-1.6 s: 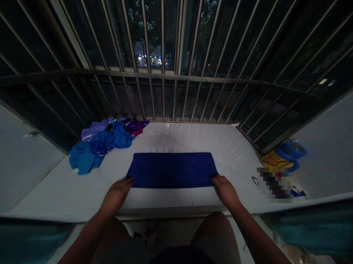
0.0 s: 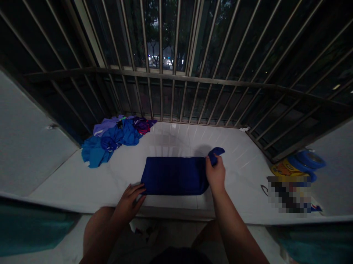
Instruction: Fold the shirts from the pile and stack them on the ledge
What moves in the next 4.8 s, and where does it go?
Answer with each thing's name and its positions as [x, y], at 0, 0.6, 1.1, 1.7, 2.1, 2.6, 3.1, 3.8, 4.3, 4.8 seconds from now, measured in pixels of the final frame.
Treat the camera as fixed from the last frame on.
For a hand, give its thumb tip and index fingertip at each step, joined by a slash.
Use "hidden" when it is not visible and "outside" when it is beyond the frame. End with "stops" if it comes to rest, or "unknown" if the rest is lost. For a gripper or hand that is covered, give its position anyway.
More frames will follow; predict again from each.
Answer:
dark blue shirt: [178, 175] [164, 175] [161, 181] [170, 177] [180, 177] [183, 179] [209, 168] [241, 155] stops
left hand: [143, 196]/[146, 190] [137, 192]/[141, 189] [156, 175]/[160, 169] [159, 196]/[163, 186] [173, 185]/[180, 180] [151, 201]/[156, 186] [151, 199]/[155, 189] [150, 200]/[155, 190] [149, 190]/[153, 186] unknown
right hand: [207, 156]/[210, 155] [143, 189]/[143, 178] [138, 217]/[138, 196] [190, 191]/[183, 189] [181, 201]/[180, 186] [198, 193]/[189, 185] unknown

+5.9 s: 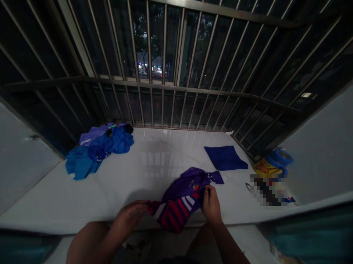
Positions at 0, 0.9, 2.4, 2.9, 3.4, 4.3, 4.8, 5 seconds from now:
purple jersey with pink-striped sleeve: [183, 197] [161, 191] [162, 202] [169, 220] [182, 252] [158, 234] [158, 204] [168, 187]
left hand: [147, 208]/[150, 209] [74, 190]/[66, 190] [148, 223]/[147, 214] unknown
right hand: [205, 190]/[203, 186] [206, 191]/[203, 185] [188, 227]/[179, 207] unknown

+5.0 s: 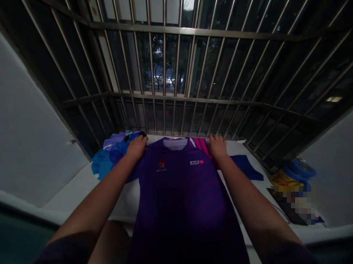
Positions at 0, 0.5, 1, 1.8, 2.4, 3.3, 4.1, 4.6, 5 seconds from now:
left hand: [149, 147]/[149, 142] [161, 184]/[160, 175] unknown
right hand: [207, 141]/[207, 138] [191, 186]/[193, 176] [190, 185]/[193, 176] [190, 185]/[193, 176] [174, 188]/[177, 186] [169, 204]/[169, 197] [154, 210]/[154, 210] [163, 206]/[163, 203] [215, 181]/[217, 181]

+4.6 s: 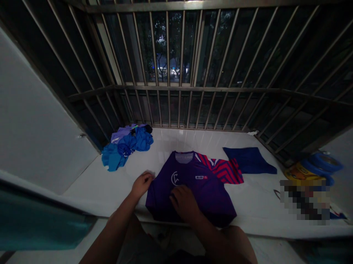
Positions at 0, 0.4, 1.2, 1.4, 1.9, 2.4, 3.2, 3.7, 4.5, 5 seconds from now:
purple jersey with pink-striped sleeve: [189, 187] [191, 187] [182, 185] [183, 186] [177, 186] [178, 186] [174, 185] [174, 184] [175, 183] [176, 182]
left hand: [152, 175]/[154, 179] [179, 162]/[178, 157] [189, 151]/[191, 154] [192, 149]/[193, 154] [193, 153]/[190, 152] [193, 157]/[190, 150] [183, 193]/[185, 194] [184, 199]/[188, 199] [163, 202]/[168, 198] [165, 188]/[169, 186]
right hand: [171, 197]/[171, 194] [223, 173]/[225, 173] [227, 165]/[225, 167] [217, 168]/[215, 168] [198, 210]/[191, 200] [209, 205]/[207, 200] [218, 183]/[215, 184] [207, 210]/[205, 205] [185, 200]/[185, 200] [186, 195]/[186, 193]

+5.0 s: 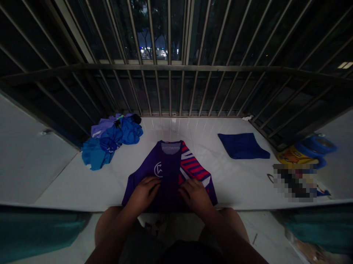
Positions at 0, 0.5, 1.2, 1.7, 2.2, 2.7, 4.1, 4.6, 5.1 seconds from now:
purple jersey with pink-striped sleeve: [169, 176] [172, 177] [170, 173] [171, 182] [171, 184] [176, 177] [179, 178] [177, 182] [178, 182]
left hand: [158, 184]/[162, 181] [162, 141]/[158, 142] [155, 139]/[153, 139] [148, 184]/[151, 181] [160, 165]/[157, 155] [166, 153]/[162, 145] [149, 151]/[150, 150] [145, 183]/[148, 179] [147, 188]/[151, 185]

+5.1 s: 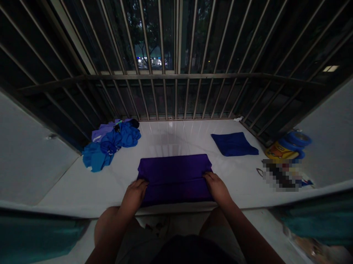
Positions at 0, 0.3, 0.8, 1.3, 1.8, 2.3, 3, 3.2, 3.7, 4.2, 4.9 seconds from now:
purple jersey with pink-striped sleeve: [175, 180] [175, 179] [176, 179] [176, 179] [176, 180] [176, 177] [174, 179] [174, 179] [174, 180] [176, 178] [174, 168]
left hand: [145, 186]/[149, 183] [141, 196]/[145, 187] [129, 214]/[144, 195] [138, 212]/[143, 193] [147, 183]/[151, 176] [148, 153]/[148, 155] [147, 175]/[149, 173] [147, 185]/[150, 179] [146, 179]/[150, 176] [149, 160]/[148, 158] [140, 171]/[142, 169]
right hand: [209, 180]/[202, 175] [208, 186]/[203, 180] [206, 201]/[204, 185] [205, 200]/[204, 184] [207, 179]/[204, 175] [203, 150]/[201, 150] [205, 172]/[201, 171] [207, 179]/[201, 176] [205, 175]/[201, 174] [200, 159]/[198, 156] [209, 164]/[205, 162]

